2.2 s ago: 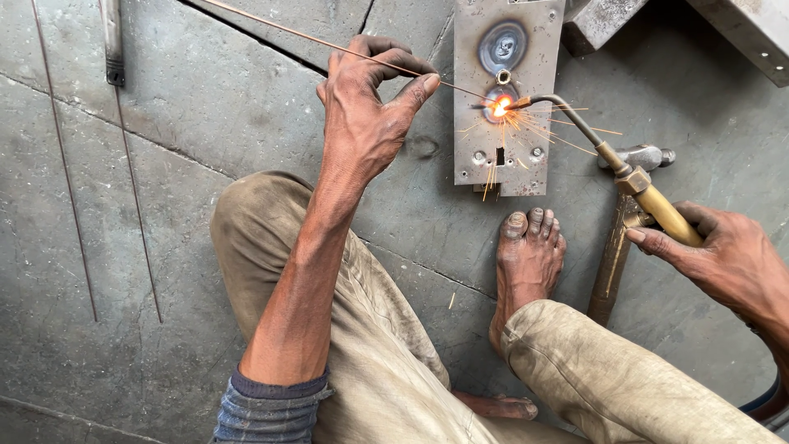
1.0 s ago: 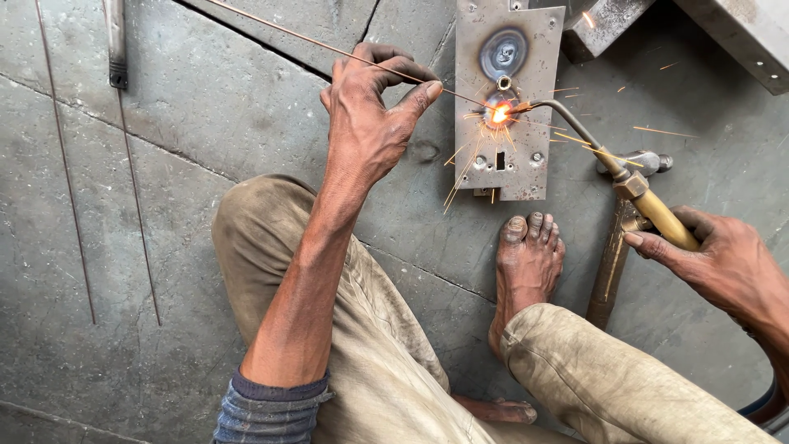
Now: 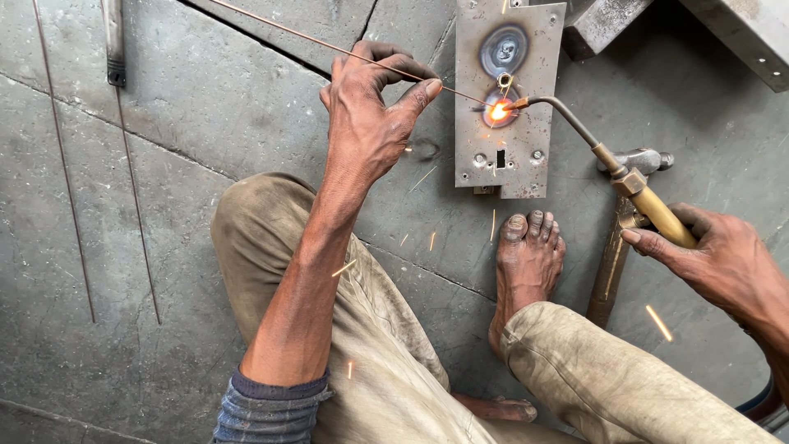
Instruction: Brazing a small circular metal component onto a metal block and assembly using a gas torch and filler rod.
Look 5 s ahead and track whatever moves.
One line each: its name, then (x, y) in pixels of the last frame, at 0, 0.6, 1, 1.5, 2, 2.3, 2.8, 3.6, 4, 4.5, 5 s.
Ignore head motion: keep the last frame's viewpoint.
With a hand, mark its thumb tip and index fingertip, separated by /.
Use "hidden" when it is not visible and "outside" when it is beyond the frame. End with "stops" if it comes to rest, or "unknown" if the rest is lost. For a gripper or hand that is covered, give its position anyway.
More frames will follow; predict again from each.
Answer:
brass gas torch: (629, 183) (629, 180) (629, 180) (629, 181) (632, 178) (735, 186) (648, 221) (631, 188) (696, 189) (654, 187) (644, 186)
thin copper filler rod: (345, 51) (341, 47) (349, 47) (352, 48) (341, 48) (301, 23) (167, 175) (201, 181) (219, 169) (225, 163) (220, 153)
left hand: (438, 91)/(430, 78) (440, 91)/(432, 78) (442, 89)/(432, 76) (446, 90)/(436, 79) (445, 92)/(438, 77) (457, 63)/(448, 56) (352, 172)/(377, 168) (388, 158)/(385, 158) (394, 158)/(387, 160) (407, 162)/(400, 154) (409, 160)/(402, 152)
right hand: (628, 243)/(669, 246) (629, 241)/(666, 241) (628, 242)/(666, 244) (626, 241)/(664, 246) (632, 239)/(667, 236) (722, 245)/(735, 226) (653, 296)/(687, 280) (666, 258)/(698, 210) (712, 241)/(723, 226) (667, 261)/(698, 239) (655, 250)/(684, 232)

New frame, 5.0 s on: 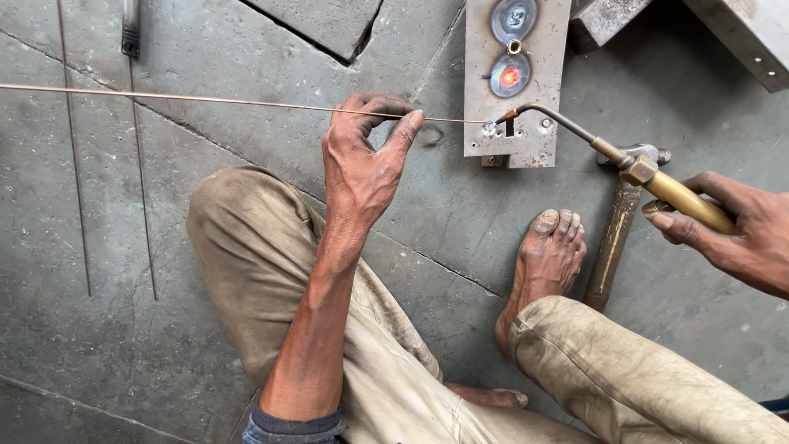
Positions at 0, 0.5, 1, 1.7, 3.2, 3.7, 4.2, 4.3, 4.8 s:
right hand: (652, 231)/(679, 216) (658, 225)/(677, 211) (655, 224)/(673, 211) (649, 223)/(670, 212) (655, 237)/(685, 219) (653, 238)/(683, 220) (651, 227)/(673, 214) (651, 219)/(669, 202) (653, 222)/(669, 208)

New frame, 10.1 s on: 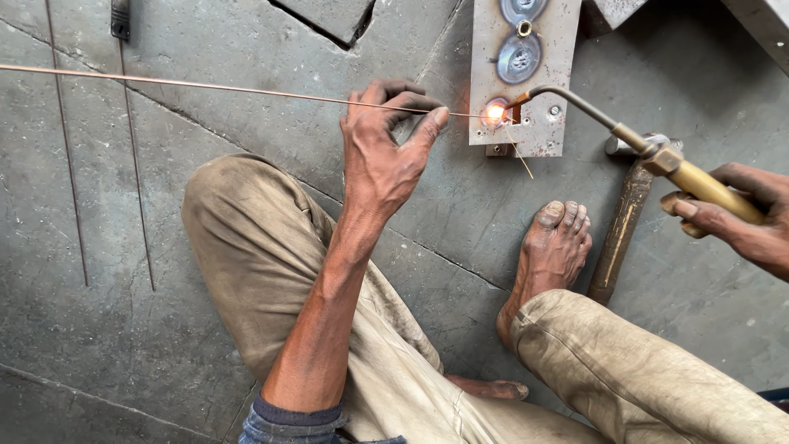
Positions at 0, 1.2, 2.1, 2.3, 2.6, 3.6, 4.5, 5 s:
brass gas torch: (662, 159) (646, 167) (647, 162) (646, 163) (646, 163) (648, 162) (662, 196) (686, 168)
thin copper filler rod: (242, 90) (239, 97) (234, 100) (235, 98) (236, 103) (241, 99) (263, 73) (244, 67)
left hand: (446, 116)/(437, 108) (452, 123)/(440, 114) (452, 124)/(440, 114) (450, 124)/(439, 114) (451, 124)/(441, 115) (453, 122)/(443, 112) (424, 87)/(420, 70) (465, 96)/(458, 93)
right hand: (676, 213)/(688, 201) (660, 231)/(689, 215) (659, 227)/(686, 213) (658, 227)/(686, 214) (658, 228)/(685, 215) (659, 229)/(689, 215) (672, 251)/(695, 242) (687, 248)/(703, 214)

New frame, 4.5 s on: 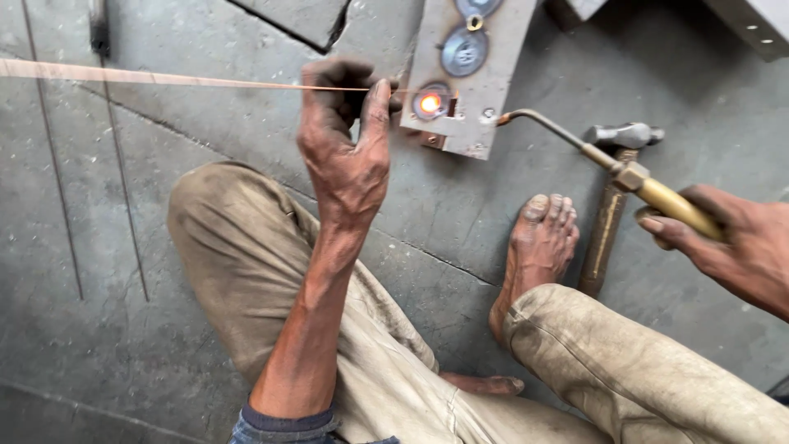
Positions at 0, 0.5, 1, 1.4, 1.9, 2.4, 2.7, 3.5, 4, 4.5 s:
brass gas torch: (630, 176) (649, 147) (642, 172) (644, 179) (643, 171) stops
thin copper filler rod: (216, 83) (199, 80) (199, 134) (211, 238) (357, 276) (366, 289) (364, 291) (364, 298) (363, 300) (370, 301)
left hand: (377, 85)/(373, 70) (420, 92)/(414, 90) (416, 120)/(406, 111) (428, 163)/(417, 162) (447, 195)/(447, 175) (451, 197)/(451, 175) stops
right hand: (644, 228)/(666, 218) (658, 224)/(671, 189) (652, 245)/(677, 224) (653, 252)/(687, 228) (655, 243)/(688, 223) (656, 241)/(695, 226) (658, 241)/(699, 228) (654, 241)/(693, 222) (659, 239)/(696, 220) (657, 243)/(692, 227)

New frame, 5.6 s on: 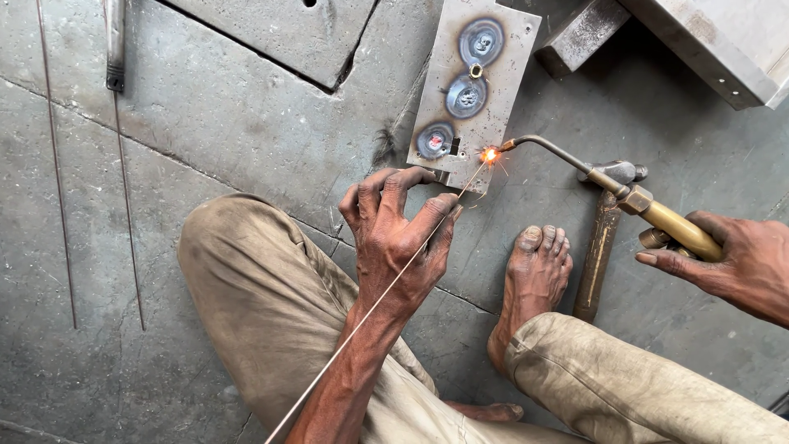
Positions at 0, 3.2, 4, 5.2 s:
brass gas torch: (635, 200) hidden (654, 193) (663, 188)
thin copper filler rod: (362, 321) (380, 250) (381, 282) (374, 283)
left hand: (454, 220)/(455, 202) (483, 184)/(471, 170) (490, 213)/(481, 196) (487, 211)/(481, 195)

